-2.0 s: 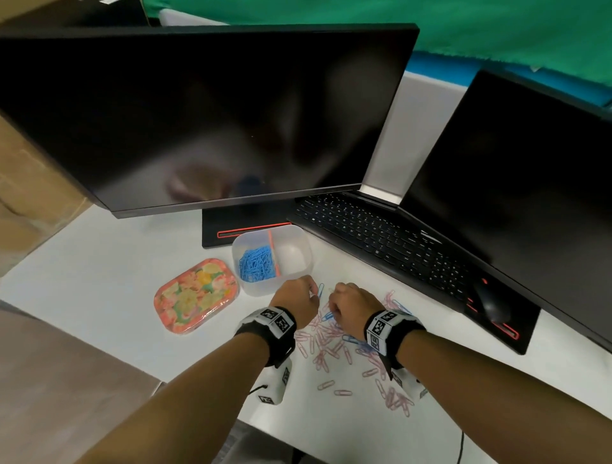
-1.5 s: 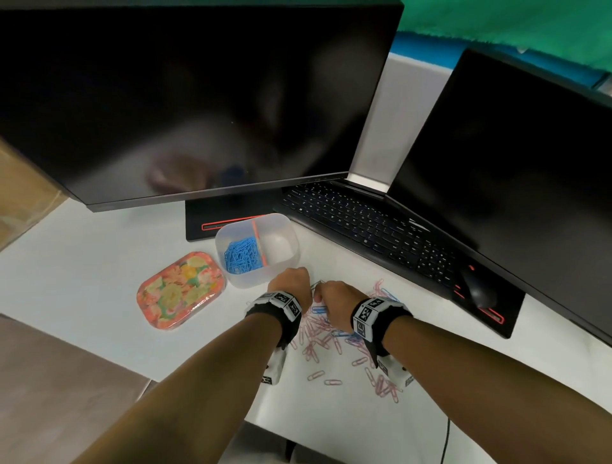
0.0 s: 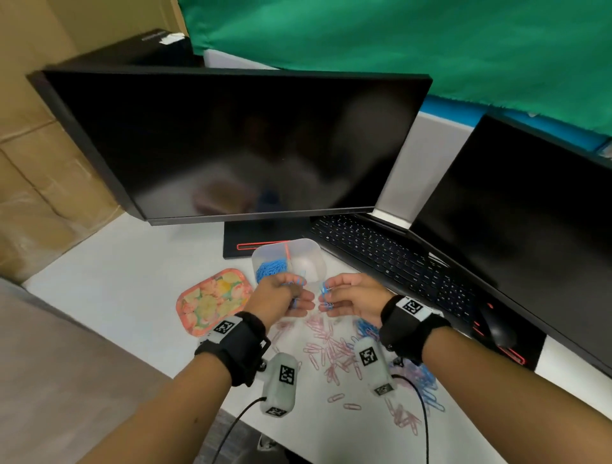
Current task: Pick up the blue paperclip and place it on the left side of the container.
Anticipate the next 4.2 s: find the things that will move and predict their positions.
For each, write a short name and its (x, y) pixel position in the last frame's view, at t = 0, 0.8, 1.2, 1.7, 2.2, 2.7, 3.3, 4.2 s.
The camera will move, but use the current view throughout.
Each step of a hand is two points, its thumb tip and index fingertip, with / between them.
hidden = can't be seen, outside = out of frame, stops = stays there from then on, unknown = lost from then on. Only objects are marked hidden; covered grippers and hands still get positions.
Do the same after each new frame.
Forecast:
bunch of blue paperclips: (325, 295) (303, 291) (309, 288) (276, 257) hidden hidden hidden hidden
left hand: (299, 287)/(305, 284) (291, 296)/(289, 293) (294, 325)/(286, 329) (268, 248)/(275, 260) (296, 255)/(299, 261) (365, 340)/(371, 337) (367, 350)/(370, 353) (340, 337)/(353, 319)
right hand: (324, 297)/(325, 287) (302, 291)/(304, 284) (308, 289)/(309, 282) (283, 267)/(280, 262) (367, 295)/(362, 289) (427, 366)/(417, 358) (384, 361)/(384, 357) (384, 356)/(380, 358)

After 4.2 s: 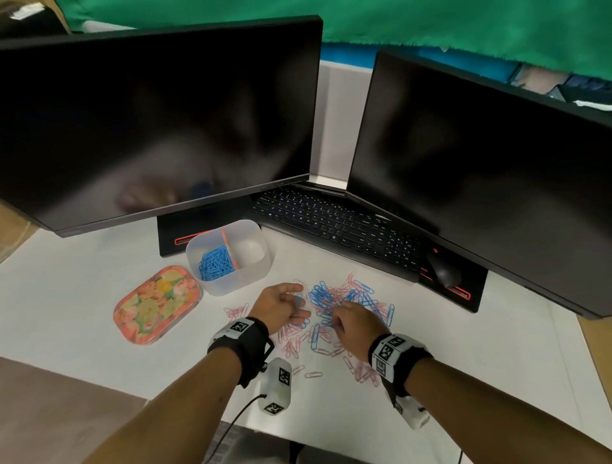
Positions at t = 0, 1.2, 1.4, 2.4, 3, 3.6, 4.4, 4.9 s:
bunch of blue paperclips: hidden hidden hidden (291, 304) hidden hidden (227, 271) hidden
bunch of blue paperclips: hidden hidden hidden (359, 318) (411, 314) (360, 299) (282, 276) hidden
left hand: (293, 312)/(304, 292) (271, 301)/(286, 296) (286, 305)/(293, 308) (294, 295)/(302, 296) (342, 309)/(342, 313) (331, 321)/(334, 323) (228, 245)/(232, 255) (195, 228)/(199, 232)
right hand: (338, 321)/(335, 324) (325, 318)/(315, 325) (323, 339)/(307, 340) (355, 306)/(346, 308) (399, 313)/(401, 317) (399, 316)/(395, 305) (265, 265)/(264, 270) (229, 243)/(223, 248)

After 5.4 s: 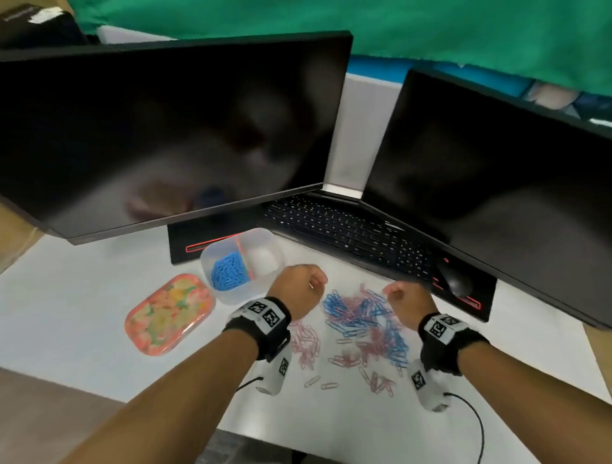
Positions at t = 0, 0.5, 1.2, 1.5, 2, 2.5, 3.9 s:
left hand: (316, 282)/(327, 283) (318, 322)/(341, 309) (327, 307)/(341, 294) (324, 309)/(334, 298) (334, 306)/(337, 300) (329, 305)/(332, 299) (316, 312)/(321, 314)
right hand: (393, 295)/(383, 295) (360, 343)/(348, 314) (369, 331)/(355, 306) (357, 326)/(351, 303) (369, 309)/(361, 306) (370, 311)/(354, 301) (347, 295)/(341, 290)

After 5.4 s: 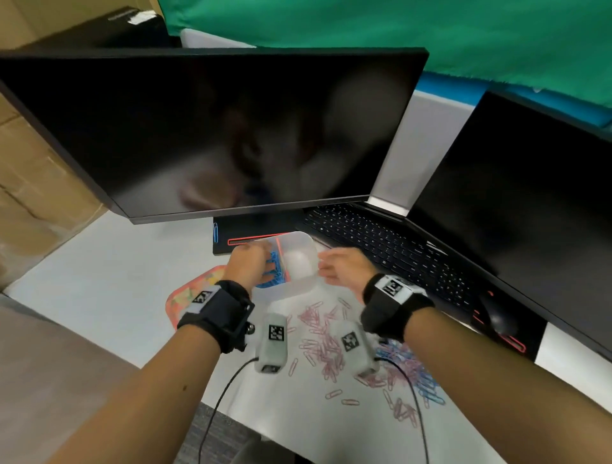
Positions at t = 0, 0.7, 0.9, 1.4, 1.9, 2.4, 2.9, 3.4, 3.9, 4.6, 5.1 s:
blue paperclip: (216, 232) (218, 229) (218, 229) (230, 226) hidden hidden hidden hidden hidden hidden hidden
bunch of blue paperclips: hidden hidden hidden hidden hidden hidden hidden (357, 326) (371, 332) hidden hidden
left hand: (266, 247)/(274, 246) (223, 227)/(211, 235) (218, 234)/(207, 239) (226, 235)/(228, 240) (288, 271)/(291, 272) (347, 332)/(350, 330) (339, 322)/(346, 327) (355, 334)/(367, 325) (361, 341)/(375, 321) (375, 351)/(372, 351) (360, 336)/(374, 334)
right hand: (325, 262)/(316, 259) (361, 294)/(353, 294) (358, 295)/(349, 295) (350, 294)/(341, 293) (376, 316)/(368, 315) (373, 349)/(366, 345) (379, 340)/(367, 334) (412, 347)/(405, 343) (386, 328)/(380, 335) (423, 361)/(411, 357) (434, 399)/(432, 393)

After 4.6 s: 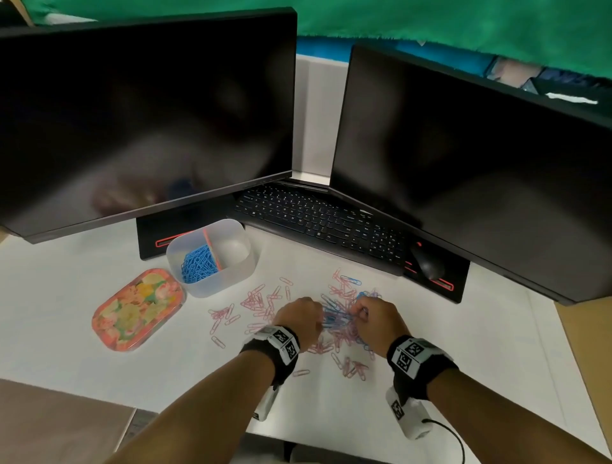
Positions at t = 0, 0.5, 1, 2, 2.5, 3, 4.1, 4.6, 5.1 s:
bunch of blue paperclips: hidden hidden hidden hidden hidden (299, 310) (266, 302) (181, 259) hidden
bunch of blue paperclips: hidden hidden (403, 343) (391, 319) (401, 335) hidden (329, 304) (211, 263) hidden
left hand: (318, 320)/(317, 320) (302, 309)/(315, 304) (300, 306)/(304, 303) (316, 313)/(320, 315) (301, 311)/(313, 315) (301, 306)/(307, 308) (274, 276)/(275, 293) (168, 236)/(180, 243) (223, 263)/(228, 261)
right hand: (363, 318)/(351, 317) (377, 351)/(374, 346) (398, 333)/(395, 336) (385, 323)/(375, 316) (392, 315)/(389, 326) (370, 333)/(374, 337) (324, 296)/(322, 298) (200, 257)/(195, 260) (289, 258)/(280, 258)

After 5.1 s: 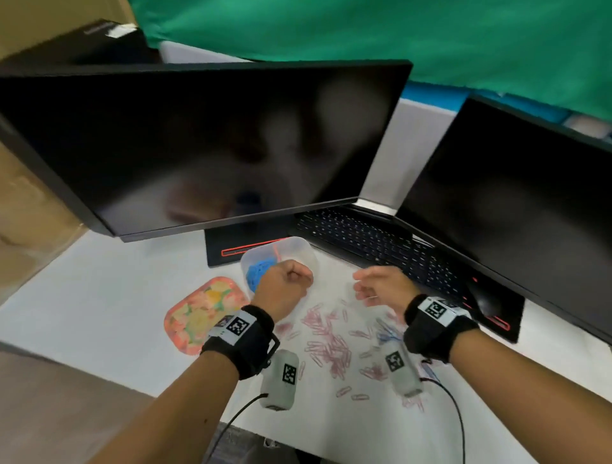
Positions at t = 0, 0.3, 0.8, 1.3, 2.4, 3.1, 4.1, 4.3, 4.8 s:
left hand: (303, 280)/(311, 279) (361, 328)/(369, 331) (388, 333)/(390, 332) (379, 326)/(389, 322) (389, 325)/(394, 324) (388, 312)/(393, 310) (395, 331)/(406, 332) (398, 328)/(409, 331) (420, 329)/(423, 334)
right hand: (362, 281)/(354, 281) (447, 358)/(442, 362) (437, 369)/(430, 367) (443, 370)/(432, 365) (456, 350)/(452, 346) (453, 355)/(446, 348) (465, 375)/(463, 379) (458, 365)/(460, 373) (440, 352)/(449, 364)

